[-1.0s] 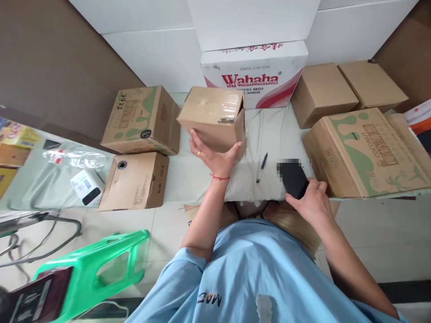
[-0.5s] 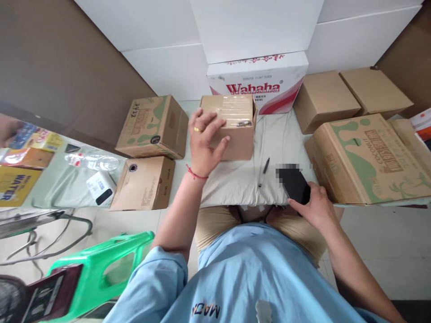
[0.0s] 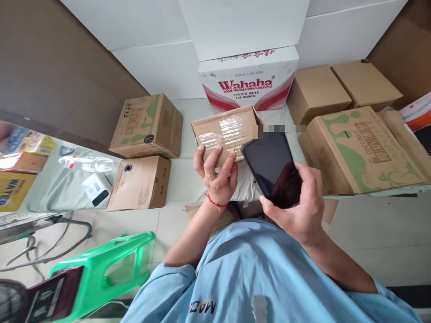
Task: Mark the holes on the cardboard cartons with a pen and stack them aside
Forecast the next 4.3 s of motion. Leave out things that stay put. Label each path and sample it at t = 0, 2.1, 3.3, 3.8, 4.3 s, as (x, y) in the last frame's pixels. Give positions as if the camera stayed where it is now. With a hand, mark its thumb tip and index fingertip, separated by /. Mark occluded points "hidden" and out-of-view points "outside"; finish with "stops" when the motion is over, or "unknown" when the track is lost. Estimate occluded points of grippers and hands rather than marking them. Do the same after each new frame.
small plain brown carton: (228, 135) (177, 147) (184, 128) stops
black smartphone: (273, 169) (283, 180) (288, 180) (284, 178) hidden
green-printed coconut carton: (352, 151) (352, 151) (353, 150) (326, 131) (288, 105)
left hand: (232, 163)/(237, 154) (172, 165)/(167, 169) (306, 174)/(298, 184) unknown
right hand: (262, 193)/(290, 162) (284, 187)/(285, 176) (409, 167)/(405, 176) unknown

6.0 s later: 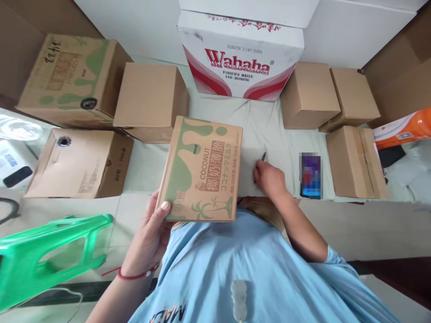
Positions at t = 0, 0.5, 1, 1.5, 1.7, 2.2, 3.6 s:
green-printed coconut carton: (202, 170) (239, 156) (254, 153) (256, 152) (252, 149) (248, 156) (221, 161)
black and white pen: (263, 159) (284, 163) (286, 167) stops
left hand: (174, 197)/(175, 186) (226, 202)/(185, 159) (203, 190)/(216, 168) (224, 187)/(226, 164) (239, 204)/(242, 171) (222, 182)/(217, 167) unknown
right hand: (257, 169)/(257, 168) (276, 169)/(271, 170) (272, 177)/(268, 166) (281, 174)/(266, 167) (281, 176)/(274, 177) (281, 180)/(276, 177) (241, 207)/(249, 169)

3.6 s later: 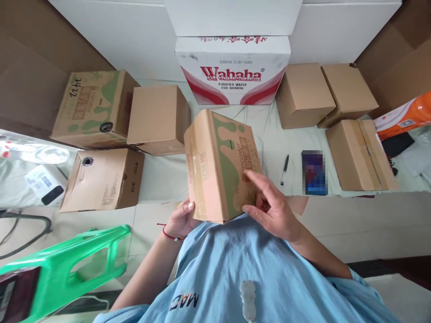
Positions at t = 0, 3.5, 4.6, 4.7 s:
green-printed coconut carton: (222, 166) (212, 166) (256, 170) (238, 160)
right hand: (244, 208)/(248, 171) (233, 226)/(238, 209) (278, 202)/(271, 168) (265, 199)/(263, 163)

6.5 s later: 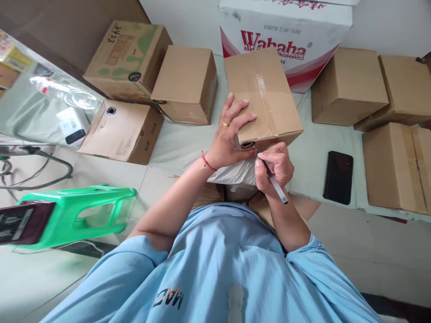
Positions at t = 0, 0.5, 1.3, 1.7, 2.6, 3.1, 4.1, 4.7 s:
black and white pen: (272, 178) (267, 176) (262, 176) (262, 174) (261, 175) (260, 175) (292, 171) (292, 171)
right hand: (258, 160)/(257, 159) (256, 158)/(253, 157) (248, 160)/(246, 157) (247, 159)/(246, 154) (247, 159)/(246, 155) (246, 158)/(244, 156) (304, 173)/(310, 159) (321, 179)/(346, 184)

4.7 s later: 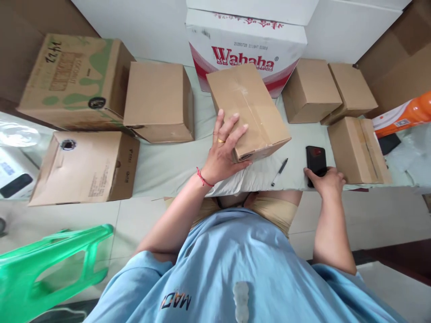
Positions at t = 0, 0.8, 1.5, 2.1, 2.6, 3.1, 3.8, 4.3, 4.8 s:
black smartphone: (317, 164) (263, 202) (258, 197) (318, 166) (311, 165) (311, 169) stops
green-printed coconut carton: (247, 112) (250, 118) (250, 118) (250, 118) (250, 118) (255, 117) (238, 166) (182, 157) (161, 177)
left hand: (254, 167)/(245, 127) (230, 180)/(229, 170) (228, 181)/(229, 173) (229, 180)/(228, 174) (208, 157)/(204, 147) (225, 126)/(223, 113) (221, 238)/(230, 219) (201, 206)/(214, 193) (216, 227)/(224, 206)
right hand: (304, 171)/(323, 171) (243, 205)/(275, 186) (235, 201)/(268, 182) (300, 175)/(325, 170) (296, 168)/(307, 157) (265, 167)/(265, 151) (273, 147)/(252, 154) (229, 134)/(214, 136) (203, 146)/(196, 160)

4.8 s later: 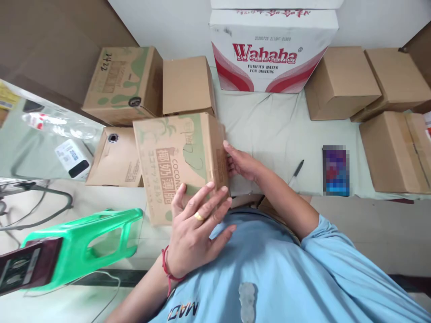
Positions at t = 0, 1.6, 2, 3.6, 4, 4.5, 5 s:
green-printed coconut carton: (181, 166) (165, 154) stops
narrow taped brown carton: (397, 153) (398, 151) outside (274, 159) (282, 154) (262, 153) (241, 152)
left hand: (229, 220)/(237, 200) (242, 179)/(248, 176) (250, 175)/(252, 172) (270, 182)/(253, 156) (269, 191)/(264, 165) unknown
right hand: (220, 140)/(213, 155) (378, 181)/outside (413, 189)/(423, 172) (286, 191)/(274, 178) (291, 187)/(285, 173) unknown

